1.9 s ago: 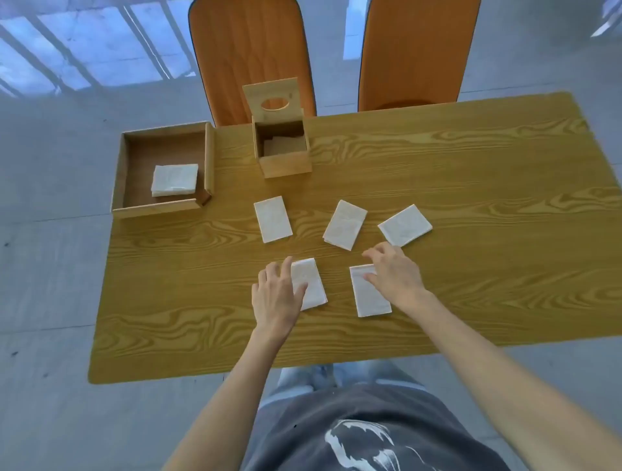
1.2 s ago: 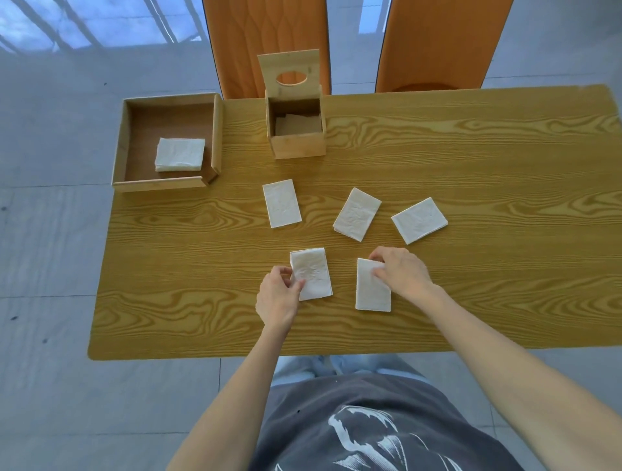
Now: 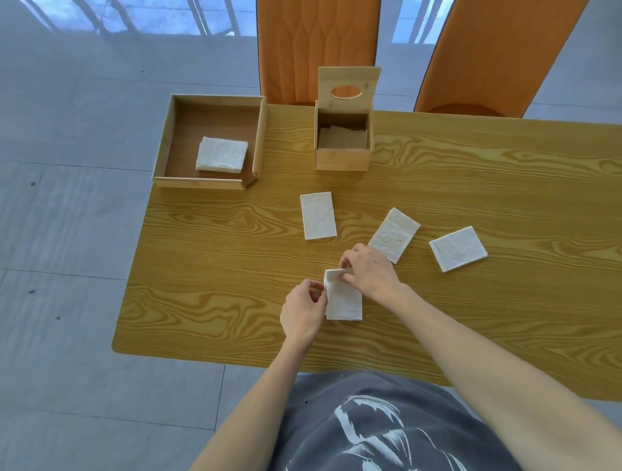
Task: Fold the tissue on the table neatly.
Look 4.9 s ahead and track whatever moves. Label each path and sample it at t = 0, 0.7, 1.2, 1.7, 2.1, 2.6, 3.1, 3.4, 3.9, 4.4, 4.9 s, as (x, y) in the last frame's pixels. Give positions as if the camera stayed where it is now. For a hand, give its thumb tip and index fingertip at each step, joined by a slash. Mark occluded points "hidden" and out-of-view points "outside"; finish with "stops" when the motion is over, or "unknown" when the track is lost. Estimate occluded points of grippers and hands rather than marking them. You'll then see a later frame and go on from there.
white folded tissue: (330, 295) (331, 282) (330, 279) (328, 280) (327, 281) hidden hidden hidden hidden hidden hidden
white folded tissue: (344, 295) (347, 279) (348, 277) (347, 282) hidden hidden hidden hidden hidden hidden hidden
white folded tissue: (395, 234) (390, 235) (390, 243) (384, 265) (346, 285) (351, 278) (365, 278) (371, 278) (371, 278) (367, 277) hidden
white folded tissue: (458, 249) (458, 249) (458, 249) (458, 249) (458, 249) (458, 249) (458, 249) (456, 249) (453, 252) (401, 275) (378, 274)
left hand: (325, 289)/(322, 287) (332, 269)/(329, 266) (323, 261)/(334, 267) (316, 257)/(331, 264) (323, 261)/(337, 267) (347, 276)/(334, 263) (360, 276)/(347, 262) (362, 271)/(353, 263) (361, 274)/(354, 266) (350, 267)/(363, 269) (358, 269)/(357, 265)
right hand: (339, 271)/(342, 263) (387, 228)/(393, 217) (402, 227)/(404, 219) (383, 244)/(379, 242) (349, 267)/(348, 262) (353, 256)/(362, 243) (460, 240)/(480, 232) (458, 253)/(479, 249) (454, 256)/(471, 245) (406, 264)/(403, 261) (381, 263)/(382, 261)

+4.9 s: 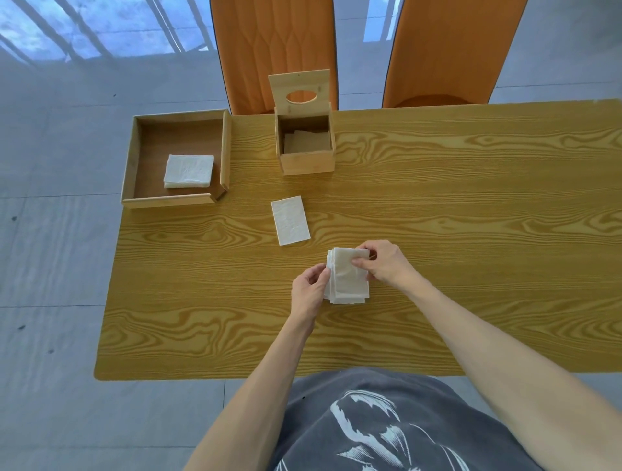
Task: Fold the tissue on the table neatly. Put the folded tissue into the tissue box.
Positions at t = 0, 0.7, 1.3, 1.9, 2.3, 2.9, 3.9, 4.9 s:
white folded tissue: (351, 273) (335, 278) (269, 284) (258, 279) (260, 281) hidden hidden hidden
white folded tissue: (291, 220) (291, 220) (291, 220) (294, 222) (293, 222) (274, 281) (279, 255) (302, 261)
left hand: (330, 269)/(330, 265) (332, 278)/(317, 267) (268, 288)/(255, 280) (256, 281)/(247, 275) (253, 281)/(248, 275) (254, 284)/(248, 278) (277, 270)/(268, 255) (286, 275)/(289, 255)
right hand: (354, 261)/(354, 259) (333, 269)/(343, 253) (295, 223)/(298, 207) (293, 212)/(300, 199) (299, 209)/(302, 212) (276, 270)/(275, 267) (276, 270)/(282, 266) (310, 271)/(308, 249)

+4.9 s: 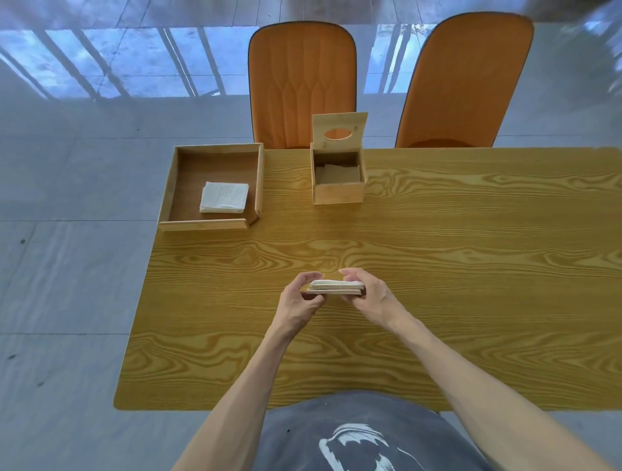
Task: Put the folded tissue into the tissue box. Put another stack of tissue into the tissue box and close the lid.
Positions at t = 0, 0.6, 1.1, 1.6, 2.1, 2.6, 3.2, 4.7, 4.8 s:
white folded tissue: (336, 286) (340, 223) (343, 164) (341, 165) (339, 168) (336, 164) stops
stack of white tissues: (224, 197) (224, 197) (224, 197) (224, 197) (224, 197) (224, 197) (225, 196) (230, 181) (236, 179)
left hand: (323, 299)/(324, 280) (326, 227)/(326, 220) (328, 164)/(327, 159) (324, 148)/(321, 159) (325, 156)/(318, 157) (288, 159)/(279, 162) (214, 184)/(191, 181) (218, 173)/(228, 176) (224, 172)/(234, 174)
right hand: (345, 297)/(341, 274) (355, 228)/(352, 219) (356, 165)/(355, 159) (357, 153)/(363, 157) (357, 155)/(364, 151) (354, 143)/(365, 141) (228, 174)/(233, 183) (229, 175)/(240, 181) (237, 172)/(243, 178)

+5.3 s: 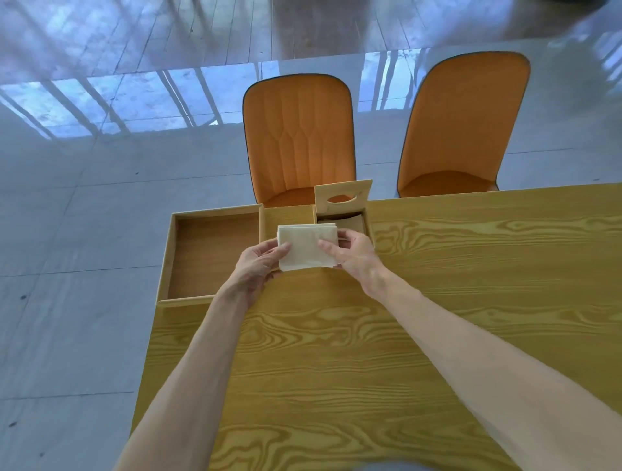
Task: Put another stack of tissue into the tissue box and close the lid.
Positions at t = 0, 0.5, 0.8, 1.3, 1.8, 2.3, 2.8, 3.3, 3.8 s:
stack of white tissues: (307, 247) (344, 229) (343, 228) (343, 225) (343, 228) (346, 226) (346, 226) hidden hidden
wooden tissue box lid with oval hole: (342, 197) (342, 197) (342, 197) (342, 197) (342, 197) (342, 197) (347, 201) (345, 221) (345, 225)
left hand: (290, 244)/(290, 242) (324, 216)/(317, 222) (323, 216)/(317, 223) (321, 218)/(311, 218) (327, 220)/(307, 219) (303, 198)/(305, 207) (321, 189)/(327, 194) (327, 237)/(313, 235) (328, 242)/(315, 234)
right hand: (319, 240)/(324, 234) (360, 215)/(369, 215) (361, 213)/(368, 217) (363, 215)/(371, 213) (361, 214)/(377, 209) (383, 190)/(386, 190) (370, 182)/(363, 188) (371, 228)/(381, 222) (368, 240)/(377, 233)

